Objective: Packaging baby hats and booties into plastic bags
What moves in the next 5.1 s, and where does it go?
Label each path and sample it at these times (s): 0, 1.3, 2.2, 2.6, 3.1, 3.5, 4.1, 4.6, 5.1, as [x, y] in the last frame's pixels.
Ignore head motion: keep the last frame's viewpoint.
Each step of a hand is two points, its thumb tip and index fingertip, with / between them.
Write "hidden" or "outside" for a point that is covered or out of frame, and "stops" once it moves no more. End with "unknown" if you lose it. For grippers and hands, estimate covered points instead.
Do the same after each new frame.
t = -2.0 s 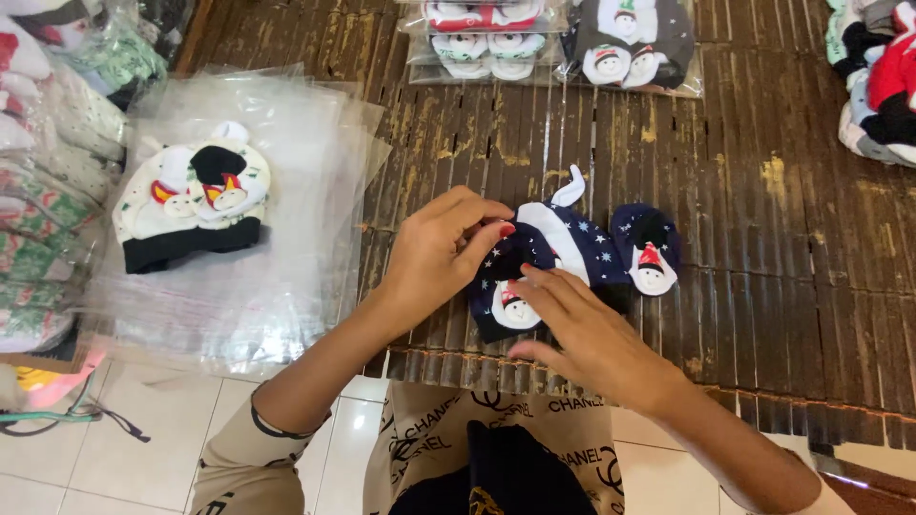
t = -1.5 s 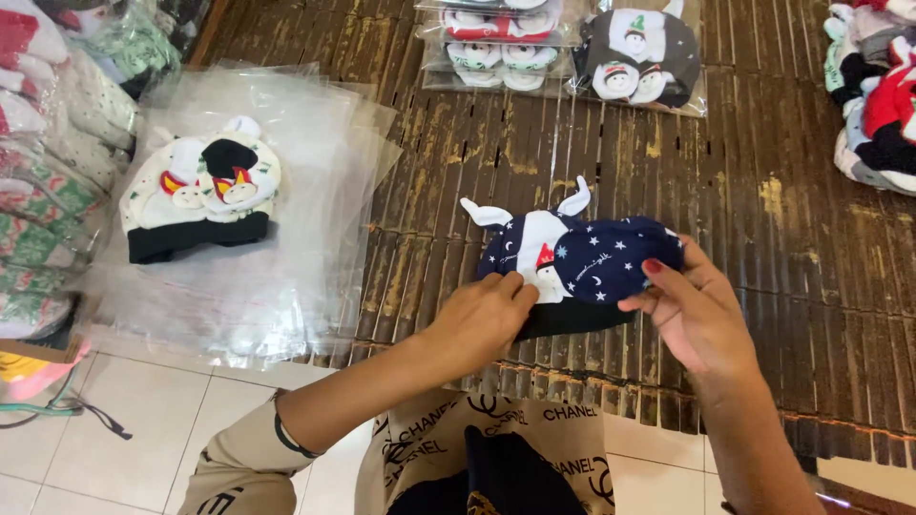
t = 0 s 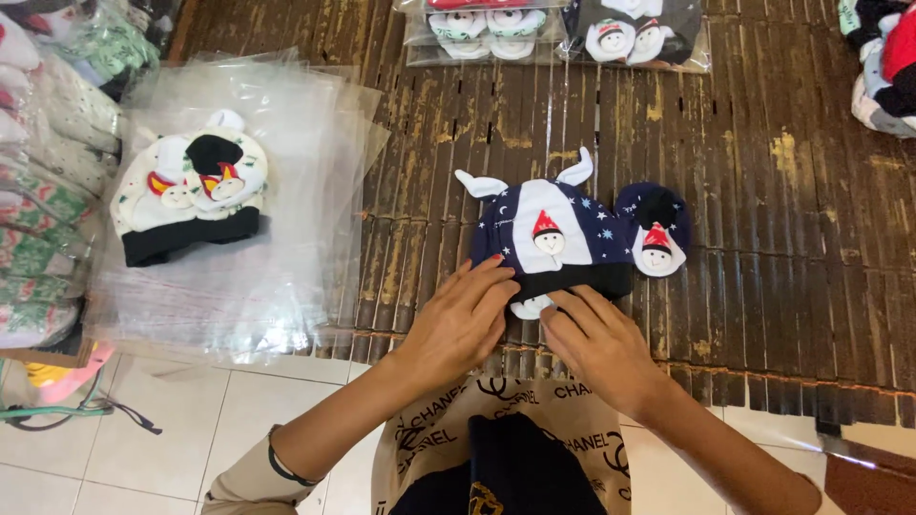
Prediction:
navy and white baby hat with ears: [551, 243] [562, 260] [562, 258] [564, 250] [560, 243] [565, 247] [560, 246] [557, 249] [552, 252]
navy baby bootie with snowman face: [530, 306] [566, 346] [566, 346] [566, 346] [566, 346] [566, 346] [566, 346] [537, 321] [531, 330]
navy baby bootie with snowman face: [654, 233] [664, 236] [670, 294] [581, 324] [594, 300] [612, 309] [603, 309] stops
left hand: [497, 306]/[515, 285] [585, 314]/[587, 281] [569, 266]/[561, 267] [589, 281]/[593, 273] [588, 282]/[582, 283] [581, 295]/[583, 285] [557, 290]/[589, 270] [509, 328]/[521, 310] [501, 325]/[502, 316]
right hand: [539, 322]/[547, 315] [662, 285]/[657, 247] [690, 339]/[686, 304] [577, 348]/[556, 339] [597, 304]/[595, 293] [675, 329]/[664, 312] [609, 339]/[613, 297] [532, 344]/[535, 333] [539, 371]/[527, 352]

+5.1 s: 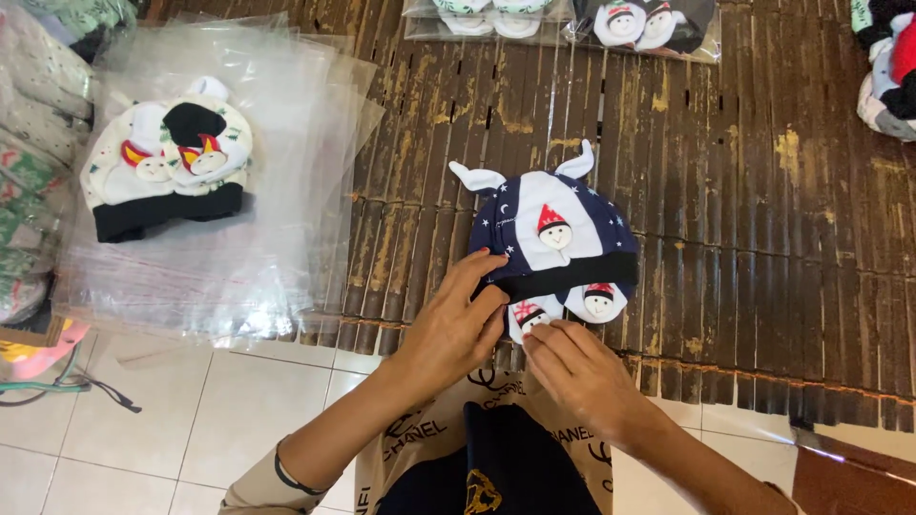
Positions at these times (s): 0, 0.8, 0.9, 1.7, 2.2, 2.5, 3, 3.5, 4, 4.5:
navy and white baby hat with ears: [554, 236] [571, 211] [575, 216] [577, 228] [577, 228] [577, 228] [577, 228] [592, 233] [626, 261] [633, 249]
navy baby bootie with snowman face: [531, 318] [555, 306] [558, 307] [554, 311] [554, 311] [554, 311] [554, 311] [563, 317] [636, 330] hidden
navy baby bootie with snowman face: [597, 300] [619, 273] [628, 275] [623, 283] [623, 283] [623, 283] [623, 283] [637, 291] [675, 299] hidden
clear plastic bag: hidden hidden hidden [310, 208] [302, 203] [415, 156] [474, 136] [510, 125] [555, 169] [542, 162]
left hand: [499, 311]/[500, 302] [501, 286]/[540, 275] [501, 287]/[533, 277] [312, 147]/[313, 147] [293, 87]/[287, 86] [405, 178]/[382, 122] [477, 210]/[468, 213] [538, 177]/[519, 177] [617, 250]/[606, 243] [621, 239]/[620, 236]
right hand: [535, 358]/[524, 339] [623, 234]/[659, 202] [624, 234]/[659, 197] [636, 260]/[651, 195] [368, 262]/[380, 167] [455, 187]/[460, 186] [667, 200]/[680, 218] [624, 234]/[639, 215] [674, 270]/[680, 250] [626, 314]/[626, 269]

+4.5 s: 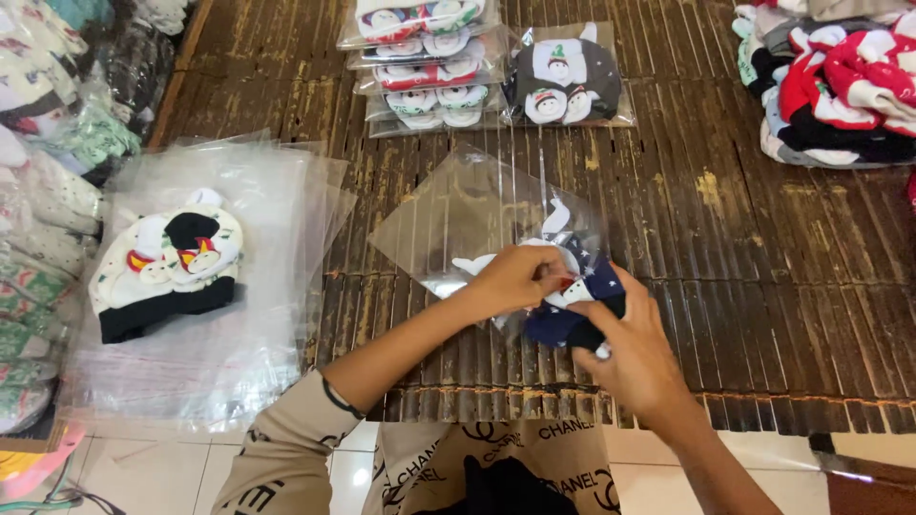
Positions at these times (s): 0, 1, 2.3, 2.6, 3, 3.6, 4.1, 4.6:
navy and white baby hat with ears: [575, 293] [555, 306] [542, 287] [546, 288] [520, 295] [548, 285] [559, 274] [563, 272]
clear plastic bag: [484, 229] [425, 232] [426, 227] [426, 228] [425, 230] [464, 222] [475, 225] [482, 218]
left hand: [562, 285]/[562, 283] [499, 267]/[507, 256] [481, 276]/[502, 260] [477, 257]/[495, 242] [485, 270]/[497, 254] [540, 282]/[563, 257] [550, 279]/[572, 251] [554, 273]/[571, 247]
right hand: [582, 354]/[574, 311] [596, 361]/[584, 320] [562, 331]/[560, 295] [564, 304]/[561, 281] [525, 339]/[518, 300] [556, 324]/[556, 292] [574, 311]/[581, 279] [571, 317]/[573, 282]

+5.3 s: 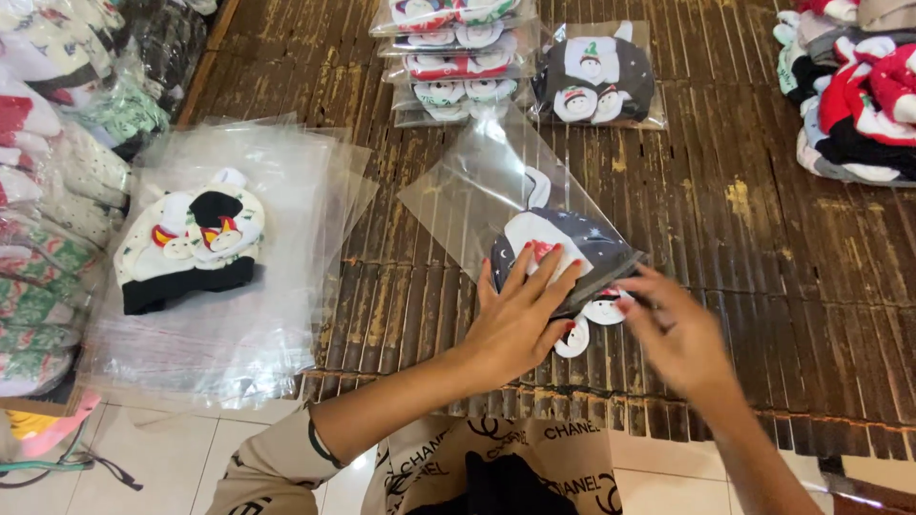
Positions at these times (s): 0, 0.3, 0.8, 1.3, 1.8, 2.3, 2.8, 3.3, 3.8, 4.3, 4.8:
navy and white baby hat with ears: [558, 260] [593, 267] [615, 276] [626, 272] [635, 282] [646, 285] [635, 276] [632, 257] [596, 250] [583, 250] [584, 242]
navy baby bootie with snowman face: [571, 336] [587, 350] [584, 350] hidden hidden hidden [617, 344] [615, 321] [574, 322] [566, 317] [580, 303]
navy baby bootie with snowman face: [608, 305] [633, 325] [645, 347] [666, 341] [694, 341] [701, 355] [685, 340] [668, 322] [619, 317] [605, 312] [618, 303]
clear plastic bag: [518, 207] [552, 207] [601, 222] [617, 222] [609, 227] [630, 229] [616, 224] [611, 223] [595, 231] [588, 236] [588, 238]
left hand: [566, 316]/[580, 264] [571, 326]/[617, 298] [552, 316]/[557, 303] [569, 277]/[563, 280] [571, 320]/[563, 294] [567, 287]/[551, 248] [578, 318]/[608, 289] [605, 352]/[600, 272] [566, 300]/[566, 297] [543, 310]/[542, 309] [558, 303]/[566, 275]
right hand: [622, 314]/[617, 286] [626, 292]/[633, 235] [675, 326]/[694, 280] [572, 330]/[585, 263] [621, 358]/[610, 296] [604, 352]/[614, 276] [632, 360]/[630, 297] [670, 357]/[709, 292] [652, 320]/[648, 294] [620, 328]/[626, 303] [602, 340]/[628, 292]

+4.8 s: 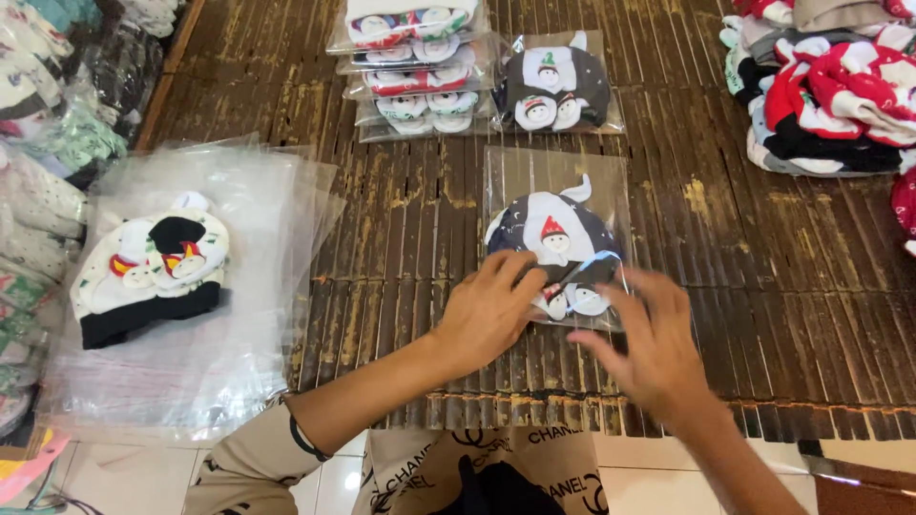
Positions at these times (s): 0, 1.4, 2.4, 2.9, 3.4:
navy and white baby hat with ears: [552, 240] [551, 215] [551, 204] [554, 208] [546, 212]
navy baby bootie with snowman face: [552, 300] hidden [528, 254] [528, 260] [521, 257]
navy baby bootie with snowman face: [588, 298] hidden [573, 256] stops
left hand: [531, 301]/[537, 273] [558, 296]/[581, 255] [484, 274]/[481, 268] [483, 281]/[478, 277] [456, 262]/[470, 266]
right hand: [576, 335]/[597, 287] [520, 306]/[529, 246] [632, 271]/[632, 275] [634, 277]/[633, 284] [633, 284]/[625, 283]

